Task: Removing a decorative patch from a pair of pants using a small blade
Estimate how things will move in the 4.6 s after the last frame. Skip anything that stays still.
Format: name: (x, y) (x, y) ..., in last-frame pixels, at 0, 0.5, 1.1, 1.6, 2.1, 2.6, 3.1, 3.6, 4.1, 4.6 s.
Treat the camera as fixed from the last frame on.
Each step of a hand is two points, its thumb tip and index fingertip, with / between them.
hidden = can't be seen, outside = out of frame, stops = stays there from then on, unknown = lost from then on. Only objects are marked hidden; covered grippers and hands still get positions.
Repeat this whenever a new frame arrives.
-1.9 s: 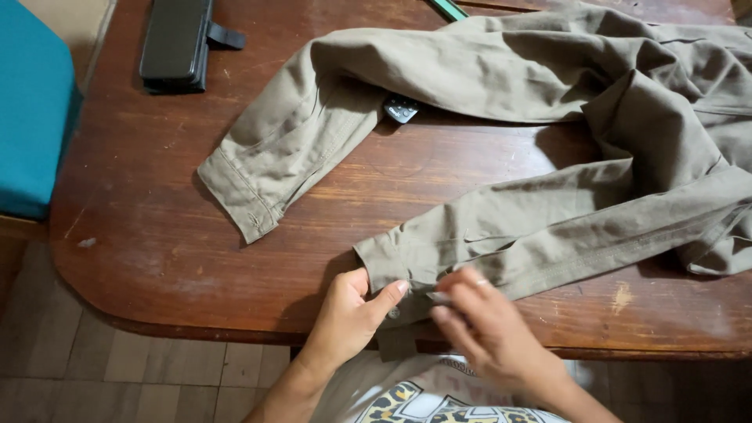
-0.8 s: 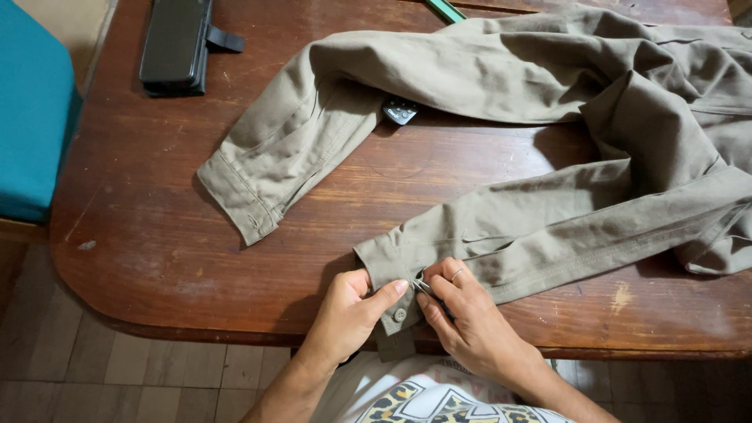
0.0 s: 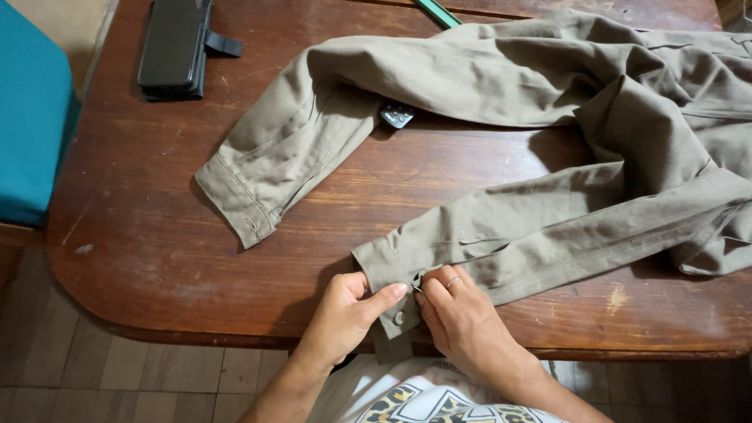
small dark-handled blade tool: (422, 293) (451, 269) (465, 272) (430, 292) (430, 289) (440, 272) (461, 258) (467, 278) (445, 303) (432, 296)
left hand: (404, 288)/(410, 286) (403, 288)/(412, 285) (401, 285)/(410, 281) (404, 285)/(412, 281) (404, 287)/(412, 283) (405, 288)/(411, 284) (412, 295)/(410, 270) (421, 309)/(402, 273) (414, 291)/(413, 288) (422, 291)/(400, 285)
right hand: (422, 296)/(426, 301) (445, 276)/(436, 289) (441, 279)/(431, 259) (424, 298)/(438, 308) (425, 296)/(443, 308) (437, 280)/(450, 294) (429, 261)/(445, 275) (439, 279)/(435, 285) (434, 313)/(426, 308) (416, 301)/(410, 313)

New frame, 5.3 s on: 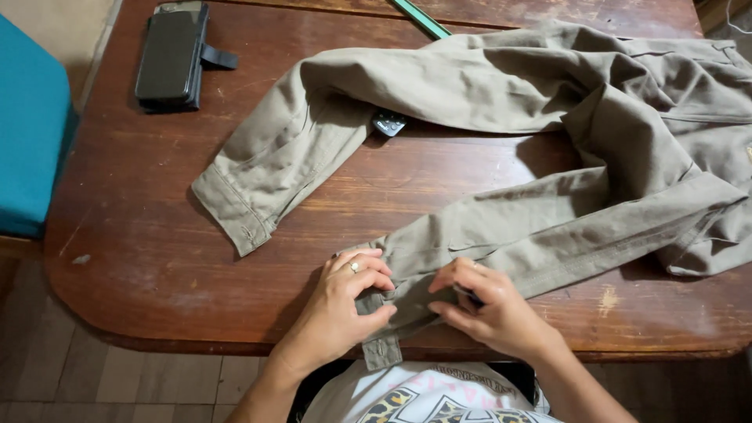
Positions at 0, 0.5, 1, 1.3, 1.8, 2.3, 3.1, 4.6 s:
small dark-handled blade tool: (468, 295) (431, 296) (438, 308) (425, 310) (419, 309) (432, 298) (415, 302) (410, 288)
left hand: (393, 307)/(387, 295) (384, 295)/(386, 295) (391, 294)/(388, 299) (391, 296)/(389, 301) (387, 298)/(388, 303) (390, 295)/(384, 296) (390, 290)/(376, 294) (371, 276)/(364, 290)
right hand: (432, 308)/(432, 293) (418, 298)/(411, 294) (415, 305)/(408, 299) (412, 310)/(405, 297) (410, 309)/(403, 296) (417, 310)/(419, 303) (411, 303)/(393, 283) (396, 289)/(392, 300)

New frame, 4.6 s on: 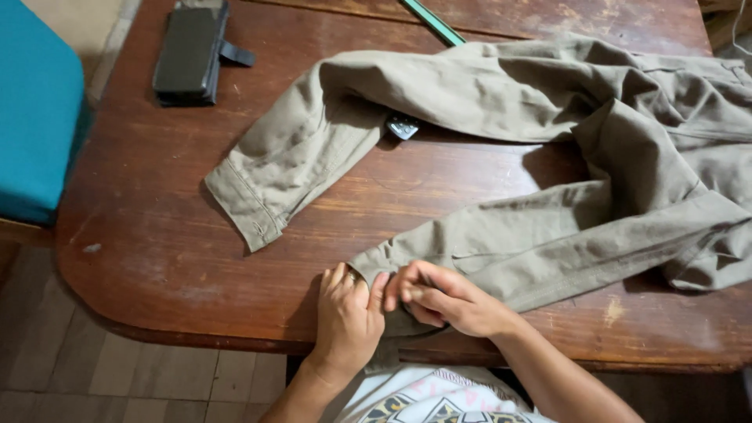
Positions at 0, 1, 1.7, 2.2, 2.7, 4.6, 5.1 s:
khaki pants with patterned trim: (610, 149) (615, 151) (616, 150) (621, 148) (629, 149) hidden hidden
small dark-handled blade tool: (424, 289) (476, 273) (469, 282) (718, 379) outside outside (751, 303)
left hand: (383, 276)/(374, 289) (391, 295)/(390, 269) (394, 300)/(396, 272) (393, 304)/(393, 272) (399, 295)/(401, 271) unknown
right hand: (410, 289)/(406, 300) (452, 270)/(440, 275) (444, 277)/(441, 281) (675, 378)/(664, 381) (697, 350)/(736, 310) (723, 280)/(748, 270) (721, 295)/(740, 298)

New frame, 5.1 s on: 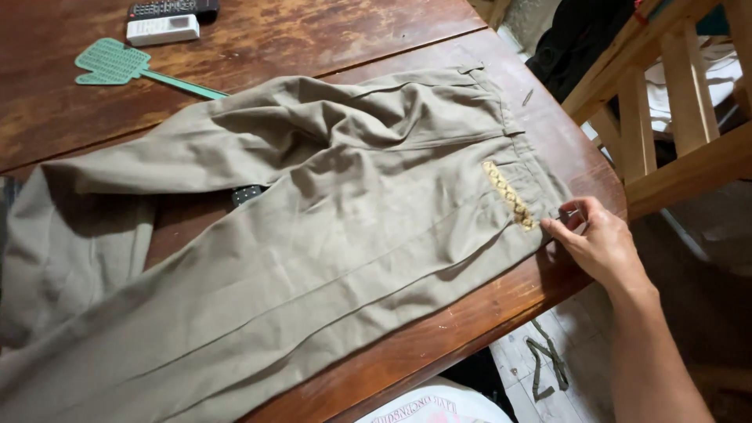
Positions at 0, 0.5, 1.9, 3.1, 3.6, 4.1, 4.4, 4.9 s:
small dark-handled blade tool: (568, 217) (548, 229) (531, 265) (480, 257) stops
right hand: (543, 223)/(562, 215) (537, 234)/(529, 212) (507, 260)/(506, 260) (473, 259)/(485, 264) (471, 260)/(482, 264) stops

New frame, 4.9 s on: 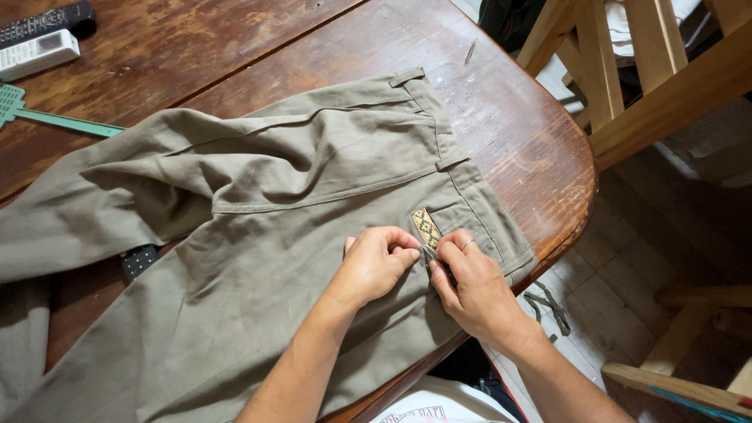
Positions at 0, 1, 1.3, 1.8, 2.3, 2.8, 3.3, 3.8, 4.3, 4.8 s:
left hand: (417, 257)/(421, 251) (409, 267)/(410, 250) (407, 264)/(411, 253) (405, 269)/(410, 256) (404, 268)/(409, 257) (404, 268)/(410, 257) (401, 269)/(405, 258) stops
right hand: (430, 263)/(440, 266) (436, 251)/(446, 260) (427, 263)/(441, 271) (427, 261)/(440, 266) (425, 265)/(439, 268) (430, 256)/(443, 261) (417, 272)/(430, 277) (414, 270)/(430, 276) (416, 269)/(428, 274) (419, 257)/(431, 266)

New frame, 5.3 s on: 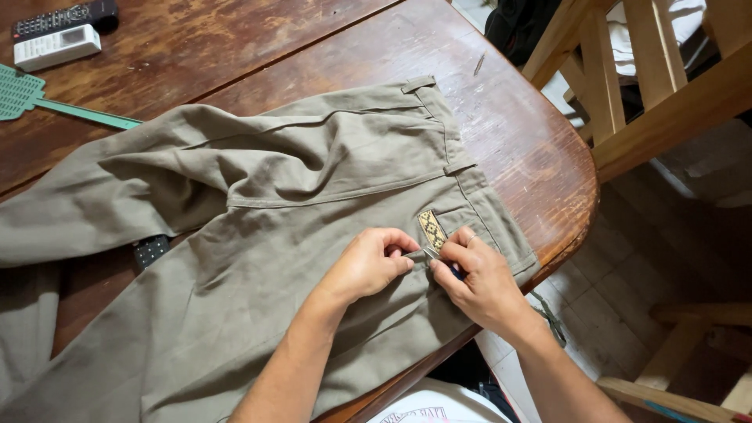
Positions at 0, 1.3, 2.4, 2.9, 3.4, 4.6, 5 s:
small dark-handled blade tool: (448, 264) (444, 267) (462, 244) (446, 255) (470, 327) (398, 284) (398, 282)
left hand: (411, 266)/(417, 256) (410, 267)/(416, 257) (411, 268)/(416, 257) (412, 268)/(416, 257) (410, 269)/(415, 260) (382, 283)/(382, 279) (383, 281)/(383, 280)
right hand: (430, 261)/(446, 270) (426, 262)/(441, 270) (449, 245)/(445, 251) (432, 252)/(432, 244) (446, 353)/(457, 354) (400, 294)/(418, 301) (399, 292)/(417, 298)

